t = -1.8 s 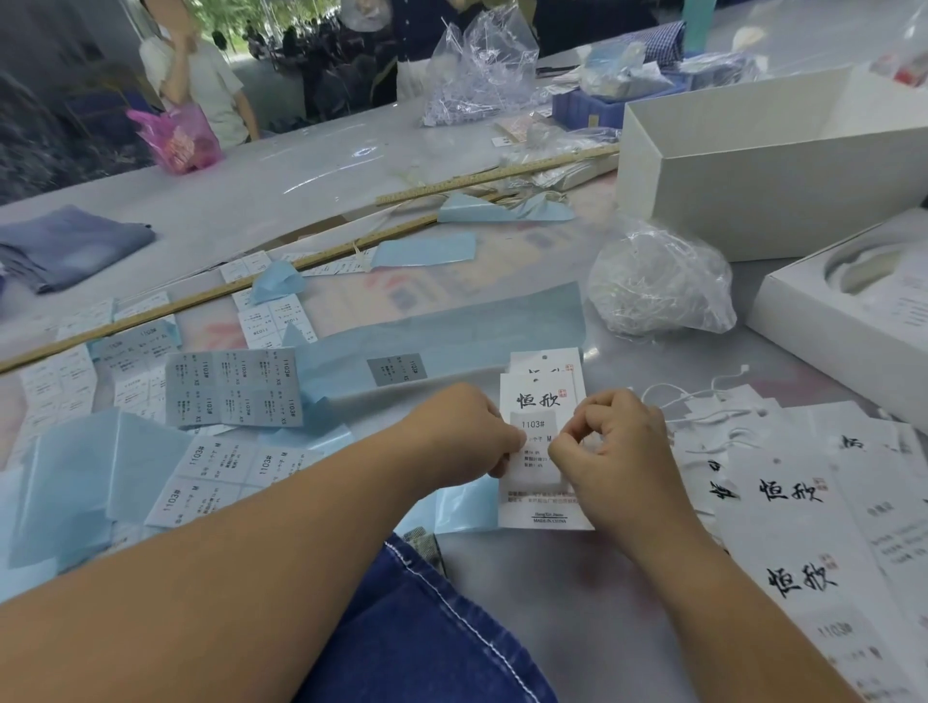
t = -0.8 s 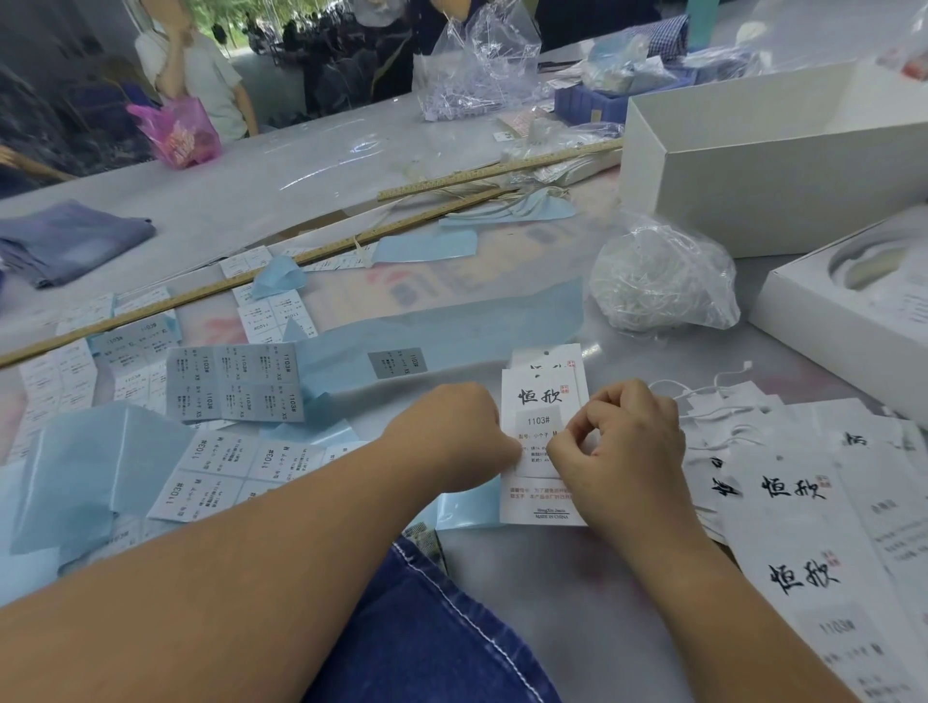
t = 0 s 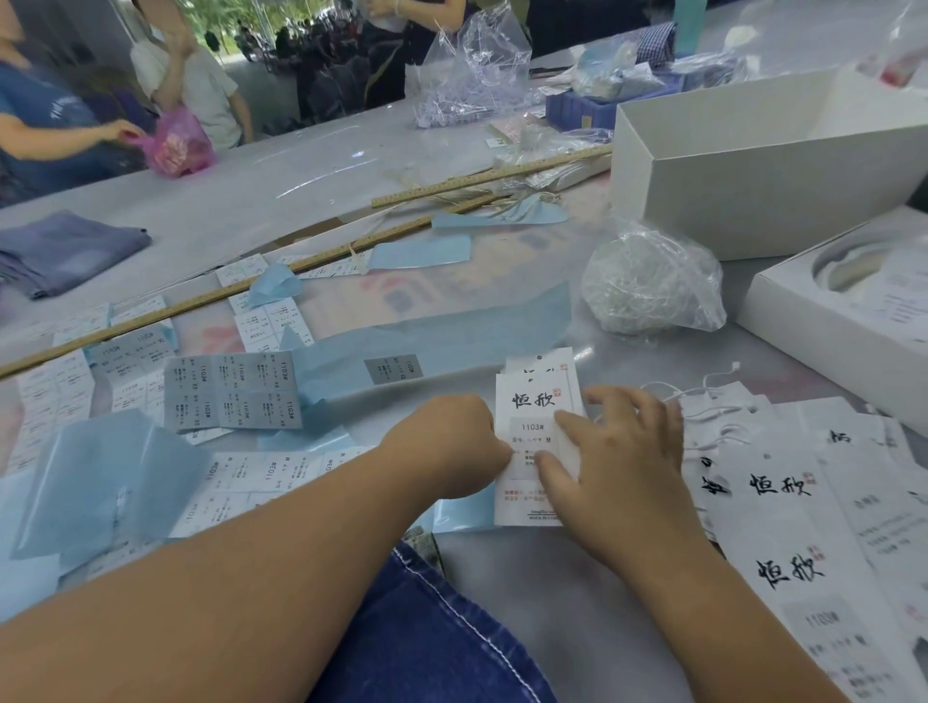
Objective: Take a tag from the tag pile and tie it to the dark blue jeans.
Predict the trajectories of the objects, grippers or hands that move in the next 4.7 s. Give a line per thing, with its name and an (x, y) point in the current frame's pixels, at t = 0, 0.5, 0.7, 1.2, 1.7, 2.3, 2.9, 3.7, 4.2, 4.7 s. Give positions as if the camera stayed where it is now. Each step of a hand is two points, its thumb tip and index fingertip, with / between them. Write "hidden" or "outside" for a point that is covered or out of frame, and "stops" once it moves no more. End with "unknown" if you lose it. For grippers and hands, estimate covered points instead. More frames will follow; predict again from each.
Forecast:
white paper hang tag: (535, 446) (539, 446) (538, 443) (542, 450) (537, 380) (344, 426) hidden hidden hidden hidden
white tag string: (664, 388) (664, 388) (610, 407) (592, 380) (580, 378) hidden hidden hidden hidden hidden
left hand: (501, 437)/(480, 454) (539, 469)/(488, 460) (529, 469)/(490, 463) (507, 466)/(495, 478) (514, 412)/(522, 420) (327, 322)/(344, 312) unknown
right hand: (542, 455)/(554, 429) (620, 445)/(606, 428) (612, 430)/(599, 421) (610, 390)/(601, 390) (576, 411)/(604, 423) (356, 470)/(360, 515) unknown

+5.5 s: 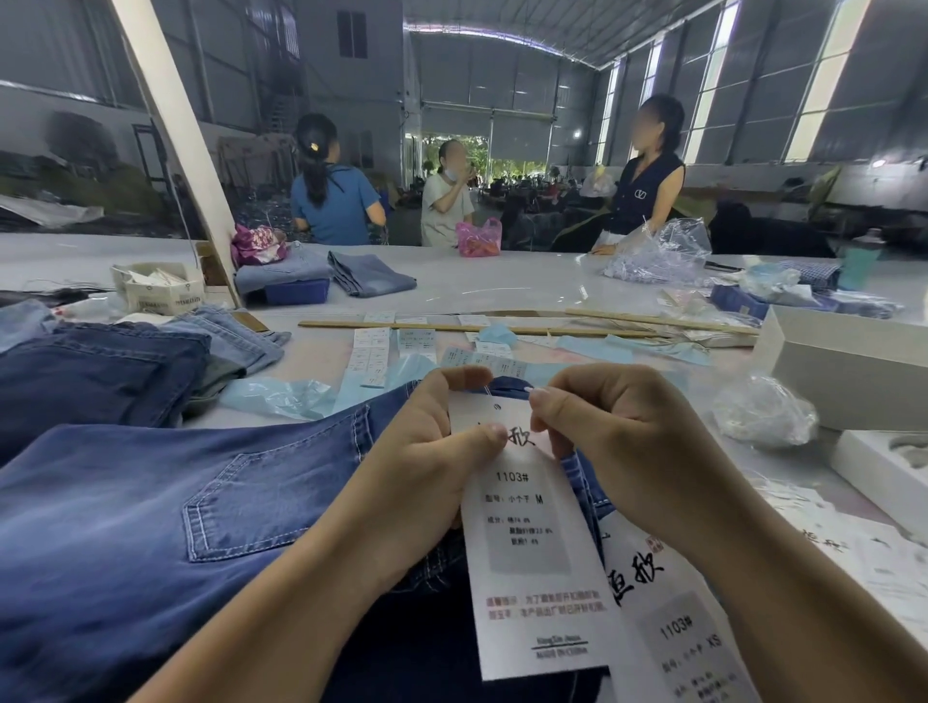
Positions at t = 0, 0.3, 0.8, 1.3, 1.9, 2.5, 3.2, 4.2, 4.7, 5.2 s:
white paper hang tag: (526, 532) (545, 528) (557, 546) (562, 562) (588, 582) (653, 575) (571, 641) (538, 650) (484, 615) (449, 587)
white tag string: (531, 391) (531, 395) (506, 414) (483, 394) (488, 403) (545, 468) (550, 486) (516, 510) (496, 451) (555, 492)
dark blue jeans with white stitching: (261, 533) (261, 533) (261, 533) (261, 533) (261, 533) (261, 533) (250, 527) (234, 535) (244, 540) (244, 540)
left hand: (510, 434)/(500, 372) (521, 445)/(519, 423) (515, 449)/(530, 420) (510, 428)/(516, 436) (491, 441)/(509, 458) (507, 459)/(492, 446) (492, 422)/(490, 440) (486, 436)/(505, 438) (432, 353)/(451, 392) (476, 349)/(487, 395)
right hand: (529, 384)/(544, 441) (530, 395)/(553, 442) (515, 407)/(524, 446) (502, 416)/(512, 462) (495, 421)/(497, 465) (535, 451)/(535, 455) (521, 435)/(548, 492) (485, 449)/(502, 487) (568, 486)/(534, 473) (568, 487)/(562, 488)

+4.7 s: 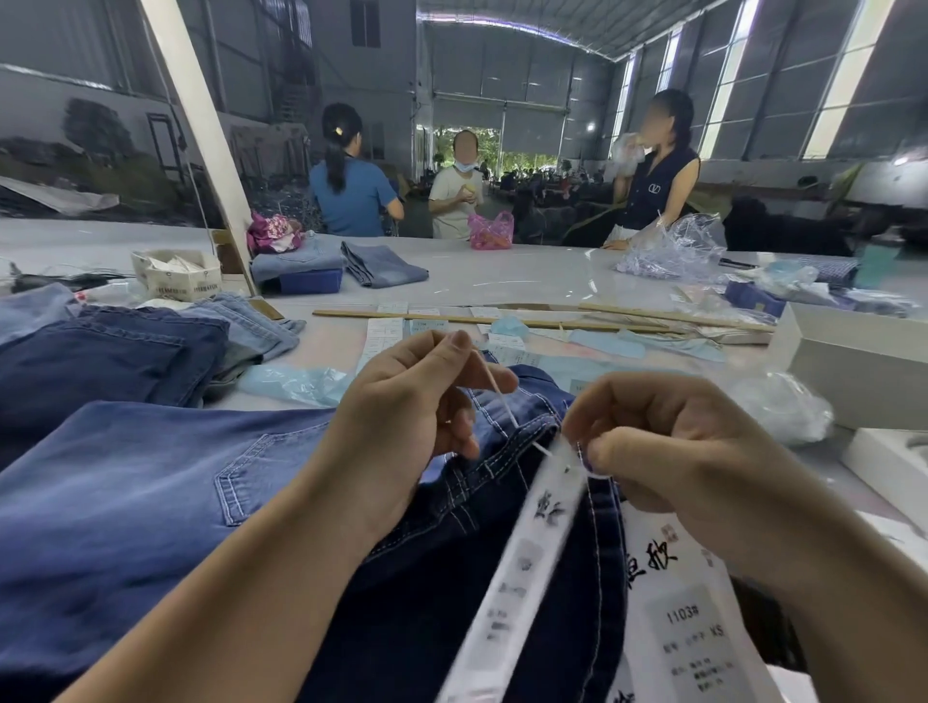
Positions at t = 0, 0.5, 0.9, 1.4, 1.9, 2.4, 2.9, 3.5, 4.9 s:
white paper hang tag: (513, 587) (485, 560) (545, 596) (543, 593) (551, 599) (549, 594) (549, 600) stops
white tag string: (525, 432) (584, 472) (567, 472) (563, 451) (578, 450) (575, 441) (562, 456) (556, 457) (565, 475)
left hand: (461, 337)/(480, 375) (506, 334)/(517, 378) (556, 362)/(558, 380) (587, 379)/(563, 423) (575, 390)/(571, 418) (547, 411)/(573, 400) (544, 425)/(566, 428) (556, 420)/(564, 424) (565, 438)/(566, 432)
right hand: (597, 466)/(562, 453) (596, 468)/(591, 468) (633, 496)/(599, 491) (606, 434)/(573, 400) (603, 418)/(583, 383) (601, 401)/(610, 372) (583, 418)/(586, 405) (573, 414)/(569, 408) (564, 426)/(560, 430)

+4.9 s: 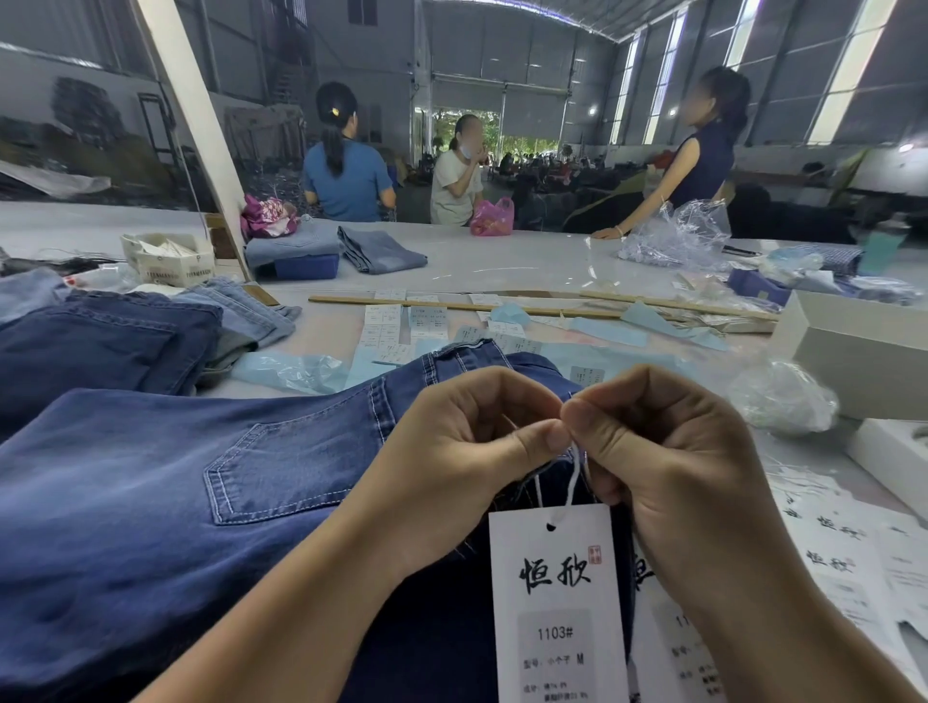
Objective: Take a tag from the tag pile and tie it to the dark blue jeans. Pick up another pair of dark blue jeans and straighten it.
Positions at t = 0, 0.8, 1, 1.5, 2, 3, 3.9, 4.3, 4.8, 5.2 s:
white tag string: (573, 471) (531, 434) (563, 425) (563, 425) hidden hidden hidden hidden hidden hidden
dark blue jeans with white stitching: (283, 510) (243, 521) (230, 530) (377, 508) (170, 520) stops
dark navy jeans: (102, 348) (102, 348) (102, 348) (102, 348) (102, 348) outside outside outside outside outside
left hand: (573, 432)/(574, 424) (468, 494)/(507, 433) (538, 512)/(527, 442) (169, 390)/(114, 397) outside (119, 412)/(96, 382) (145, 398)/(108, 392) (89, 389)/(81, 386) (131, 379)/(96, 374) (48, 362)/(32, 347)
right hand: (573, 419)/(567, 423) (555, 417)/(557, 409) (568, 420)/(559, 391) (287, 301)/(298, 237) (62, 393)/(79, 388) (110, 384)/(134, 371) (131, 382)/(131, 354) (70, 368)/(118, 350) (137, 365)/(142, 356) (111, 362)/(112, 357)

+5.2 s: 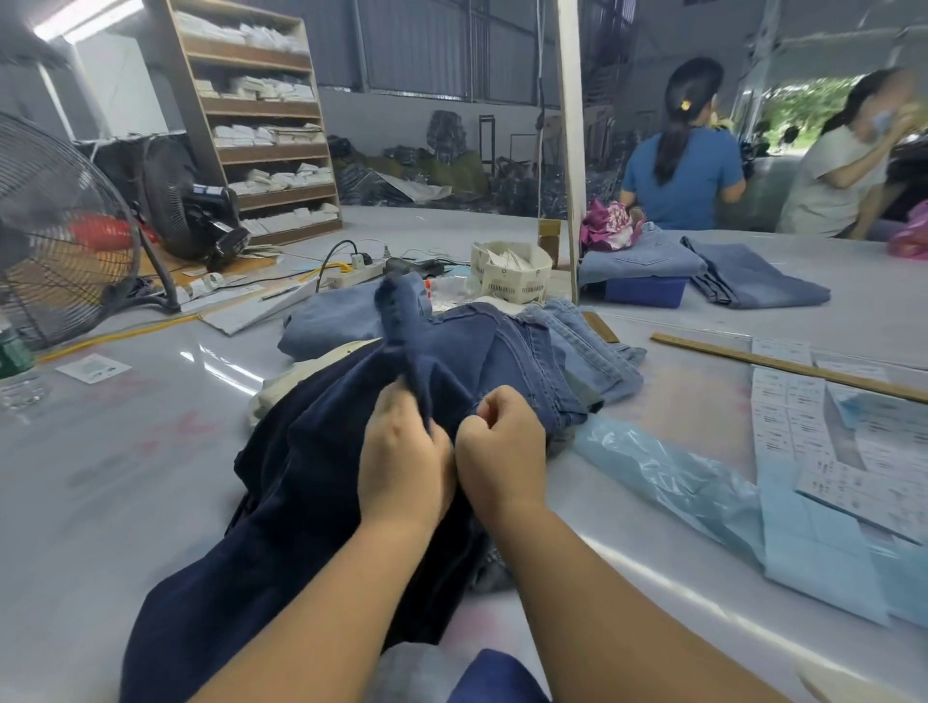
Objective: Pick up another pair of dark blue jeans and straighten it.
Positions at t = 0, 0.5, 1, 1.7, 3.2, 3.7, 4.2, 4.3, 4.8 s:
dark navy jeans: (348, 471) (363, 470) (371, 457) (408, 452) (425, 462) (412, 470) (406, 490) (408, 498) (404, 458)
left hand: (421, 420)/(411, 394) (477, 473)/(478, 461) (511, 484)/(479, 385) (419, 443)/(397, 385) (399, 390)/(398, 383) (385, 375)/(371, 379) (506, 420)/(453, 355) (508, 445)/(471, 377) (322, 382)/(311, 367)
right hand: (478, 433)/(483, 431) (553, 426)/(556, 417) (516, 399)/(569, 387) (513, 368)/(529, 400) (520, 381)/(532, 406) (530, 384)/(515, 385) (516, 358)/(468, 372) (495, 345)/(448, 368) (484, 424)/(494, 422)

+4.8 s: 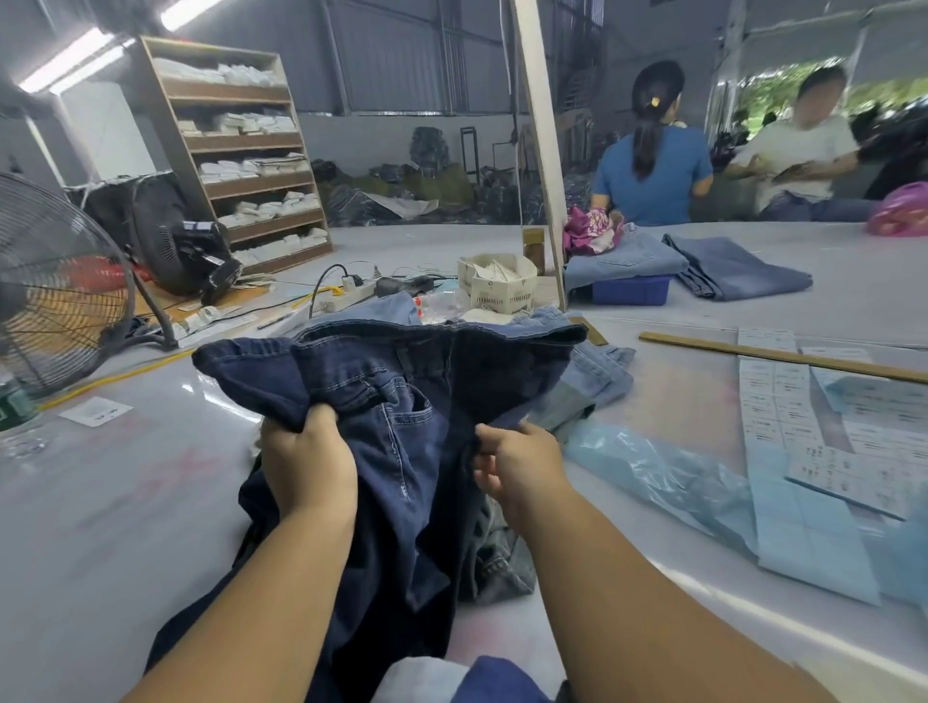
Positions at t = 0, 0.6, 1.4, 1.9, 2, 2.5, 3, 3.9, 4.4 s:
dark navy jeans: (399, 478) (404, 487) (408, 504) (434, 507) (490, 520) hidden hidden outside hidden
left hand: (314, 411)/(302, 397) (421, 375)/(408, 351) (446, 413)/(424, 406) (487, 373)/(503, 308) (543, 368)/(585, 293) unknown
right hand: (475, 438)/(484, 435) (408, 442)/(405, 452) (488, 339)/(504, 336) (541, 183)/(482, 311) (600, 166)/(554, 296) unknown

